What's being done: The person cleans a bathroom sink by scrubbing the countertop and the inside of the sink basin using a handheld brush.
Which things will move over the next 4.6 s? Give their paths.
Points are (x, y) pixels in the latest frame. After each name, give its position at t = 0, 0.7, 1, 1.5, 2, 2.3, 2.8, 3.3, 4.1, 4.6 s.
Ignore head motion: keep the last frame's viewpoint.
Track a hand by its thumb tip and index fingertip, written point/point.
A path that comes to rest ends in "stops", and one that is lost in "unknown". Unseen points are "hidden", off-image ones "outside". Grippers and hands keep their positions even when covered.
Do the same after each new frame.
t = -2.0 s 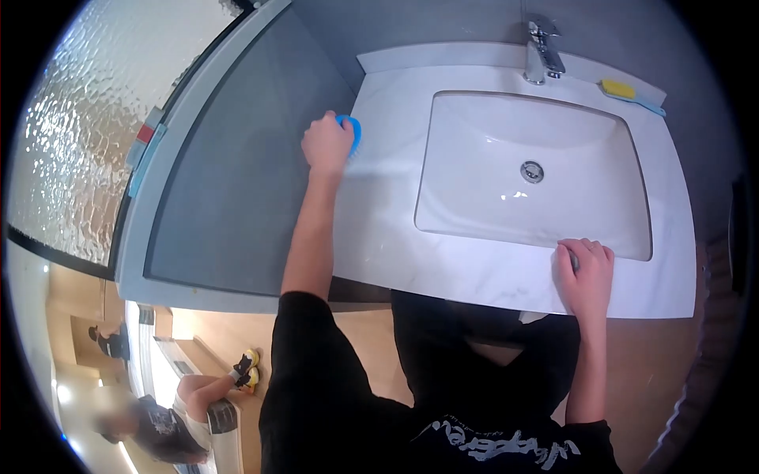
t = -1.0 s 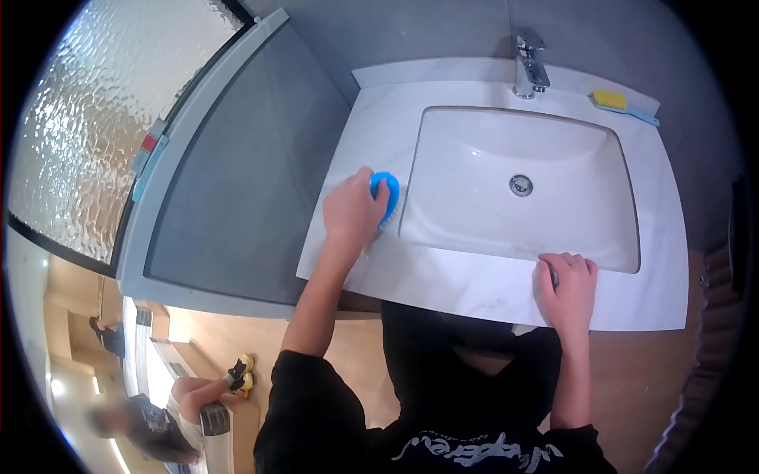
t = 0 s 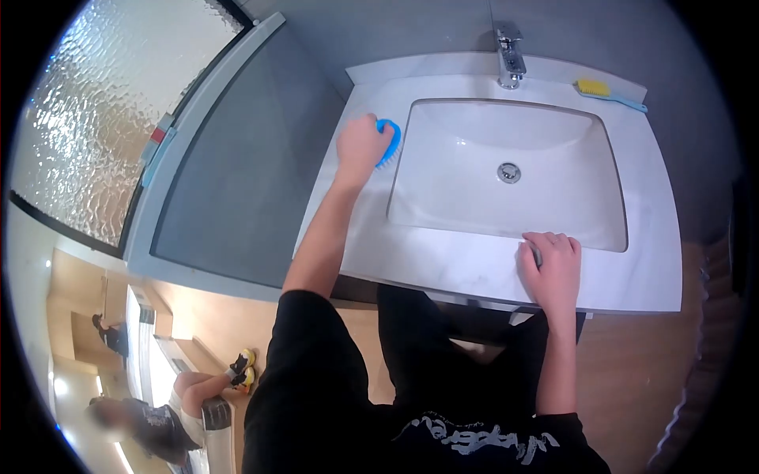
blue oval scrub brush: (387, 142) (379, 156) (392, 123) (388, 161) (379, 189) (390, 145) (390, 200) (439, 236) (517, 246) (515, 229)
left hand: (388, 125)/(373, 128) (379, 139)/(365, 142) (390, 109)/(376, 111) (385, 147)/(371, 148) (376, 174)/(361, 173) (386, 132)/(373, 135) (387, 187)/(373, 190) (437, 225)/(420, 227) (514, 242)/(497, 237) (531, 243)/(514, 235)
right hand: (527, 247)/(529, 242) (527, 243)/(530, 240) (528, 242)/(528, 241) (528, 246)/(528, 240) (529, 243)/(529, 241) (528, 241)/(528, 242) (527, 242)/(528, 243) (527, 245)/(527, 240) (541, 236)/(537, 221) (535, 250)/(539, 225)

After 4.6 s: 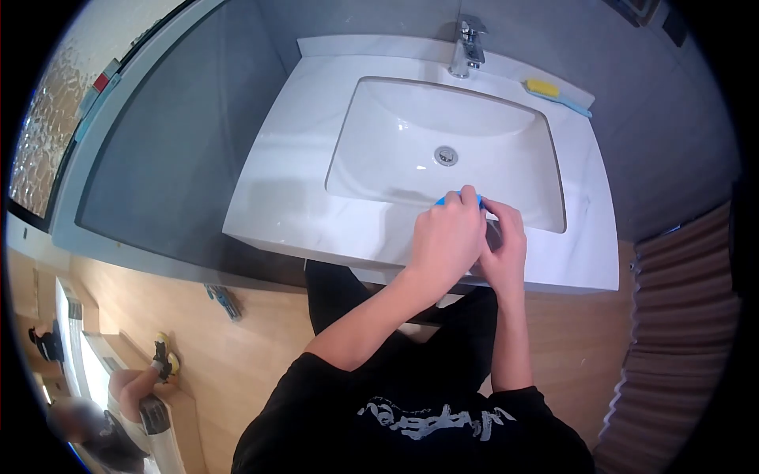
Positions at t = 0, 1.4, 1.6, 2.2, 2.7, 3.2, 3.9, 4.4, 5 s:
blue oval scrub brush: (461, 203) (496, 258) (548, 226) (574, 234) (574, 269) (560, 250) (573, 186) (581, 218) (559, 121)
left hand: (477, 217)/(460, 208) (418, 221)/(417, 205) (421, 221)/(418, 206) (419, 222)/(417, 205) (419, 223)/(417, 204) (421, 222)/(416, 205) stops
right hand: (480, 224)/(485, 200) (509, 251)/(507, 228) (557, 206)/(559, 192) (589, 217)/(589, 205) (590, 259)/(591, 244) (576, 240)/(575, 226) (587, 169)/(584, 164) (594, 201)/(590, 193) (567, 101)/(565, 102)

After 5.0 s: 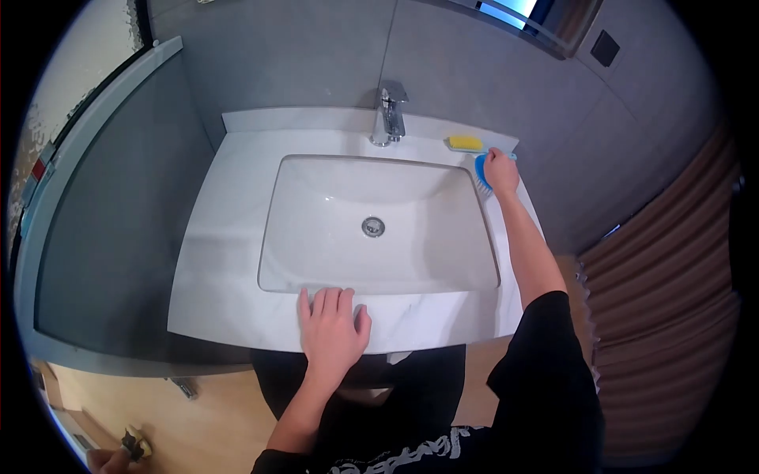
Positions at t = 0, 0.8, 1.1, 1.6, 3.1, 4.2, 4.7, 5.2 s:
blue oval scrub brush: (483, 173) (522, 287) (507, 224) (499, 173) (524, 209) (520, 214) (532, 281) (521, 212)
left hand: (360, 310)/(348, 296) (407, 318)/(395, 296) (422, 322)/(412, 294) (418, 322)/(413, 295) (418, 324)/(413, 296) (421, 319)/(413, 298) (434, 314)/(414, 302) (431, 313)/(416, 296)
right hand: (490, 153)/(489, 152) (526, 271)/(528, 261) (510, 209)/(513, 203) (508, 158)/(508, 154) (528, 195)/(531, 191) (525, 205)/(528, 203) (537, 272)/(541, 260) (526, 200)/(528, 197)

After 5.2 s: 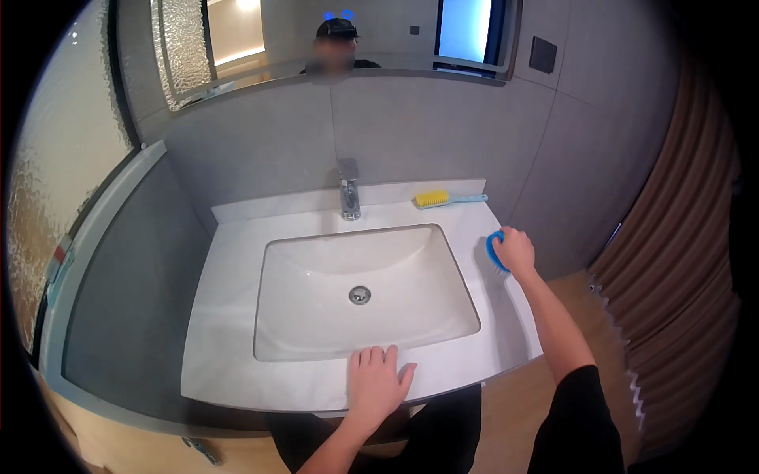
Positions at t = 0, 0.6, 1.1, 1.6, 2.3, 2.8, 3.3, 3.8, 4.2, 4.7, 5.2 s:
blue oval scrub brush: (496, 251) (488, 227) (496, 275) (503, 306) (492, 224) (494, 226) (523, 294) (534, 313) (476, 259) (441, 225) (402, 216)
right hand: (498, 238)/(501, 234) (493, 209)/(496, 212) (500, 256)/(502, 261) (506, 291)/(509, 290) (498, 208)/(500, 211) (499, 209)/(501, 212) (526, 278)/(527, 276) (537, 299)/(538, 294) (477, 243)/(480, 244) (441, 206)/(445, 208) (400, 196)/(404, 197)

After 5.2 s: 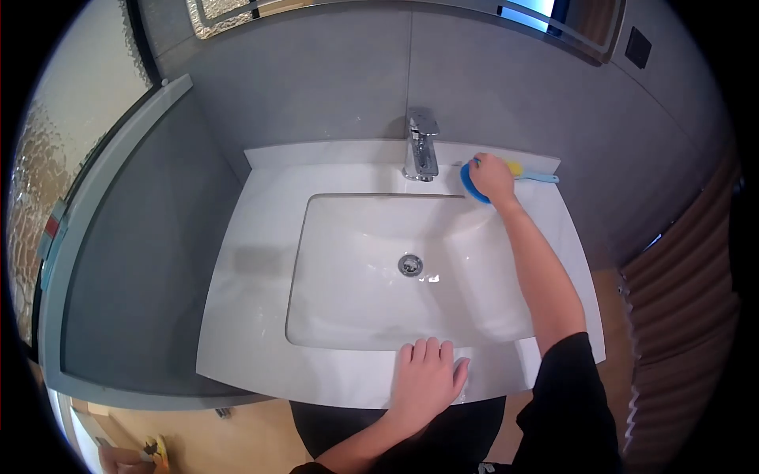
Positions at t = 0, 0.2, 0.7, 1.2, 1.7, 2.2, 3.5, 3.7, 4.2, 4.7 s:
blue oval scrub brush: (472, 184) (453, 175) (463, 182) (509, 211) (538, 255) (526, 212) (488, 205) (482, 204) (501, 312) (477, 293)
right hand: (473, 161)/(476, 163) (454, 152)/(459, 157) (464, 160)/(469, 165) (516, 187)/(515, 193) (537, 233)/(535, 225) (527, 188)/(527, 186) (485, 227)/(485, 224) (476, 217)/(480, 212) (482, 305)/(491, 297) (460, 279)/(476, 287)

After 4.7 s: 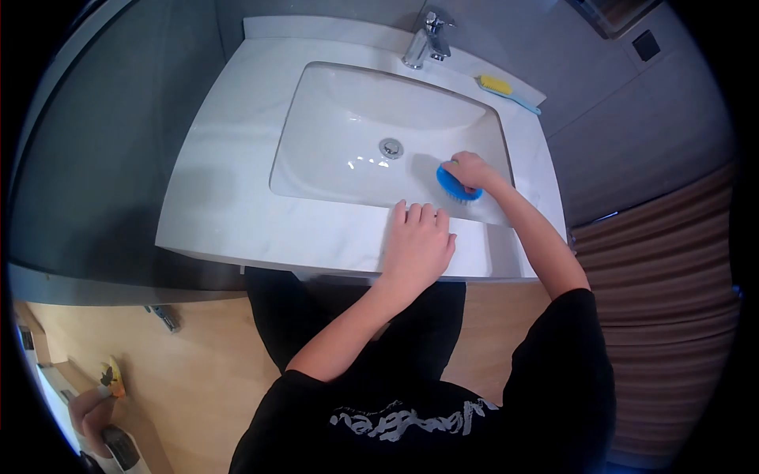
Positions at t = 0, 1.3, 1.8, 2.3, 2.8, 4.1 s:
blue oval scrub brush: (457, 184) (443, 201) (387, 133) (411, 189) (370, 153) (334, 138)
left hand: (448, 238)/(437, 222) (406, 248)/(401, 224) (405, 246)/(399, 221) (406, 246)/(397, 225) (382, 242)/(372, 214) (329, 231)/(320, 210)
right hand: (443, 165)/(455, 178) (424, 183)/(442, 198) (381, 121)/(391, 122) (393, 170)/(406, 182) (362, 136)/(370, 138) (337, 112)/(344, 135)

